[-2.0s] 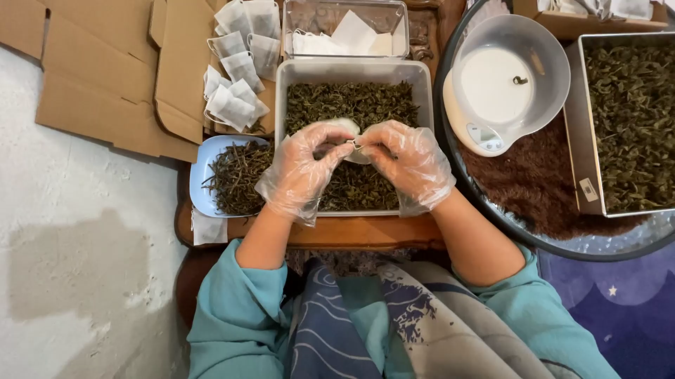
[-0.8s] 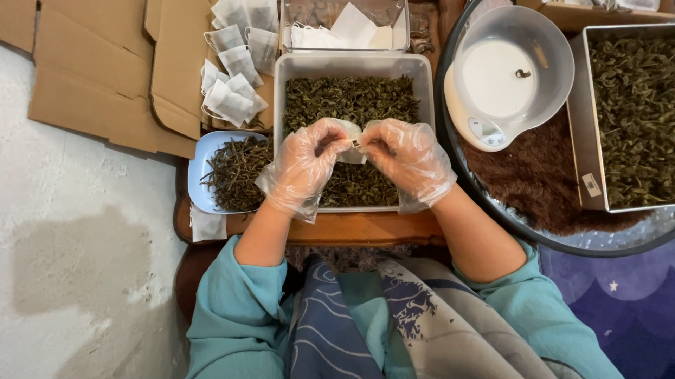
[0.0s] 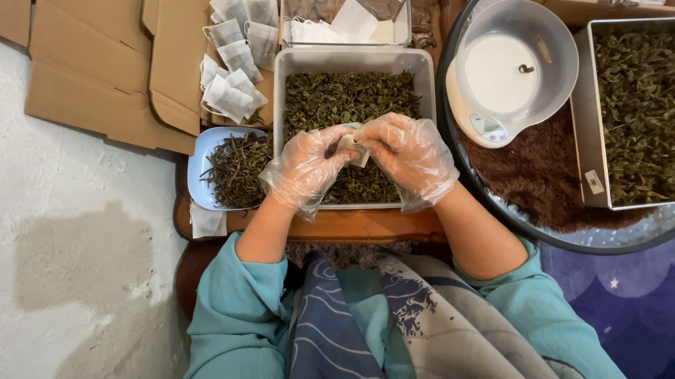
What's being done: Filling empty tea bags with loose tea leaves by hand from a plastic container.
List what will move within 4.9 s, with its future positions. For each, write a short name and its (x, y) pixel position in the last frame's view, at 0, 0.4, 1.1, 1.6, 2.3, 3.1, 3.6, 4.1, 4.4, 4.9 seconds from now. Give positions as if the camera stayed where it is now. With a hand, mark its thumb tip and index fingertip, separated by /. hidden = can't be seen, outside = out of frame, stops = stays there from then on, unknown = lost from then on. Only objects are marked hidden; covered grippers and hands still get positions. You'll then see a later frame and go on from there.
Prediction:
white drawstring tea bag: (354, 151) (353, 148) (349, 144) (346, 145) (345, 145) (341, 130) (463, 70) (500, 78) (496, 75) (496, 75)
left hand: (364, 151)/(362, 134) (363, 149)/(361, 136) (356, 145)/(357, 131) (355, 127)/(353, 120) (359, 134)/(352, 120) (332, 122)/(328, 115) (489, 34)/(482, 55) (509, 49)/(521, 21) (470, 89)/(456, 57) (486, 191)/(496, 147)
right hand: (365, 139)/(363, 140) (360, 140)/(361, 138) (363, 134)/(356, 134) (363, 133)/(359, 129) (365, 131)/(364, 130) (354, 174)/(355, 154) (343, 148)/(337, 129) (345, 163)/(338, 143) (346, 176)/(337, 154) (346, 178)/(339, 152)

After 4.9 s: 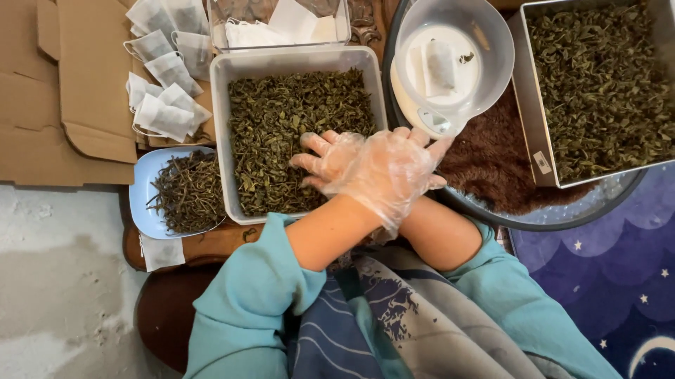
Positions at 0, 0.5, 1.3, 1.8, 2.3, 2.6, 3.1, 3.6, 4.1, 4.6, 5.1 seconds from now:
left hand: (442, 185)/(447, 140) (443, 190)/(448, 129) (453, 183)/(451, 132) (455, 179)/(454, 132) (457, 181)/(460, 130) (458, 180)/(456, 133) (452, 174)/(452, 135) (456, 178)/(453, 134) (466, 169)/(470, 135) (478, 160)/(465, 142) (478, 159)/(466, 139)

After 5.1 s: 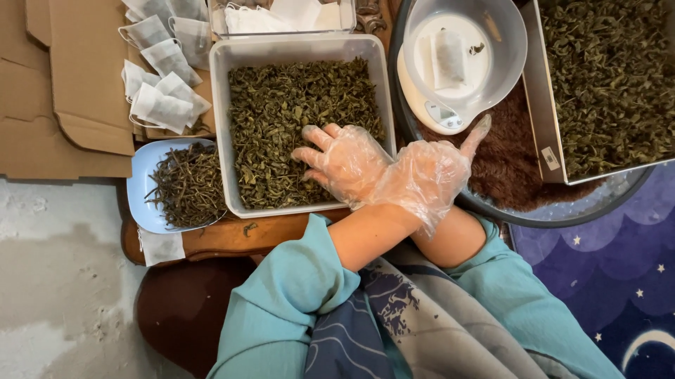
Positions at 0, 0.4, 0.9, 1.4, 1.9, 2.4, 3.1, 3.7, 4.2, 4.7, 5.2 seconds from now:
white drawstring tea bag: (447, 57) (447, 57) (447, 57) (447, 57) hidden hidden hidden hidden hidden hidden (291, 120)
left hand: (484, 153)/(472, 133) (481, 154)/(472, 132) (477, 154)/(476, 131) (482, 137)/(489, 113) (474, 39)/outside (441, 70)/outside (440, 70)/outside (445, 78)/outside (448, 44)/outside (502, 28)/(508, 20) (288, 118)/(281, 95)
right hand: (308, 176)/(303, 151) (308, 175)/(302, 151) (309, 174)/(303, 151) (309, 176)/(303, 152) (308, 167)/(297, 146) (344, 158)/(333, 140) (353, 171)/(344, 156) (360, 169)/(351, 156) (335, 150)/(326, 138) (317, 136)/(307, 127) (314, 147)/(324, 147)

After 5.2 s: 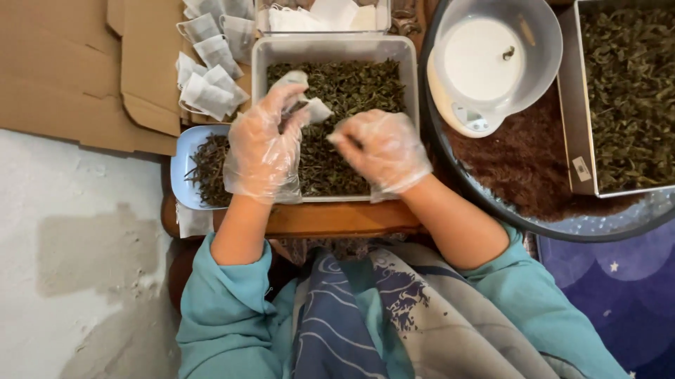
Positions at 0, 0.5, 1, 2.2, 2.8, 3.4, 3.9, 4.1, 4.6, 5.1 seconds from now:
white drawstring tea bag: (314, 111) (325, 127) (328, 134) (315, 142) (313, 142) (310, 141) (193, 80) (200, 62) (209, 74) (209, 74)
left hand: (312, 108)/(306, 86) (334, 132)/(320, 106) (328, 131)/(327, 125) (331, 128)/(325, 128) (344, 142)/(327, 119) (331, 134)/(324, 130) (206, 79)/(201, 75) (229, 76)/(224, 85) (217, 63)/(239, 79) (304, 142)/(286, 115)
right hand: (335, 139)/(344, 140) (336, 140)/(341, 135) (333, 142)/(333, 135) (329, 137)/(326, 127) (340, 137)/(328, 137) (328, 132)/(323, 128) (333, 140)/(323, 133) (331, 143)/(321, 136) (349, 131)/(329, 126) (347, 184)/(362, 123)

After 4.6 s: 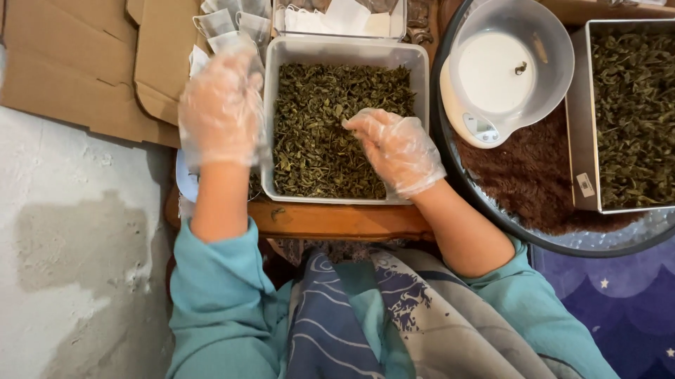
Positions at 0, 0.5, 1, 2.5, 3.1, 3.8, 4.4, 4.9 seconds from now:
left hand: (240, 54)/(259, 72) (318, 139)/(302, 112) (309, 193)/(310, 110) (300, 131)/(310, 130) (332, 156)/(333, 161) (335, 187)/(325, 175) (326, 138)/(321, 133) (325, 133)/(328, 132)
right hand: (365, 131)/(346, 125) (360, 184)/(378, 124) (369, 192)/(373, 115) (372, 130)/(368, 134) (360, 148)/(369, 144) (353, 185)/(356, 160) (361, 136)/(353, 126) (353, 144)/(347, 134)

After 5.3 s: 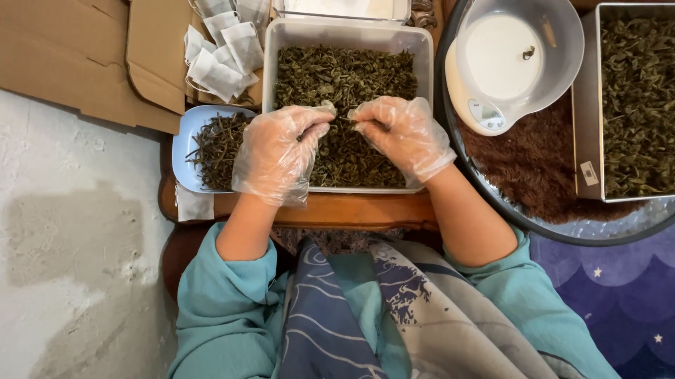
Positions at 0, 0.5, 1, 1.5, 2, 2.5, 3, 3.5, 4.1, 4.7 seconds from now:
left hand: (326, 120)/(335, 115) (342, 127)/(341, 107) (248, 120)/(245, 119) (311, 142)/(308, 135) (324, 172)/(321, 164) (327, 121)/(327, 115) (335, 128)/(338, 111) (347, 125)/(344, 120) (238, 134)/(233, 142) (278, 116)/(269, 110)
right hand: (360, 128)/(357, 122) (353, 134)/(349, 128) (355, 143)/(360, 138) (347, 145)/(355, 143) (353, 138)/(357, 135) (356, 127)/(353, 123) (353, 131)/(349, 126) (354, 136)/(349, 133) (348, 150)/(344, 145) (340, 90)/(347, 64)

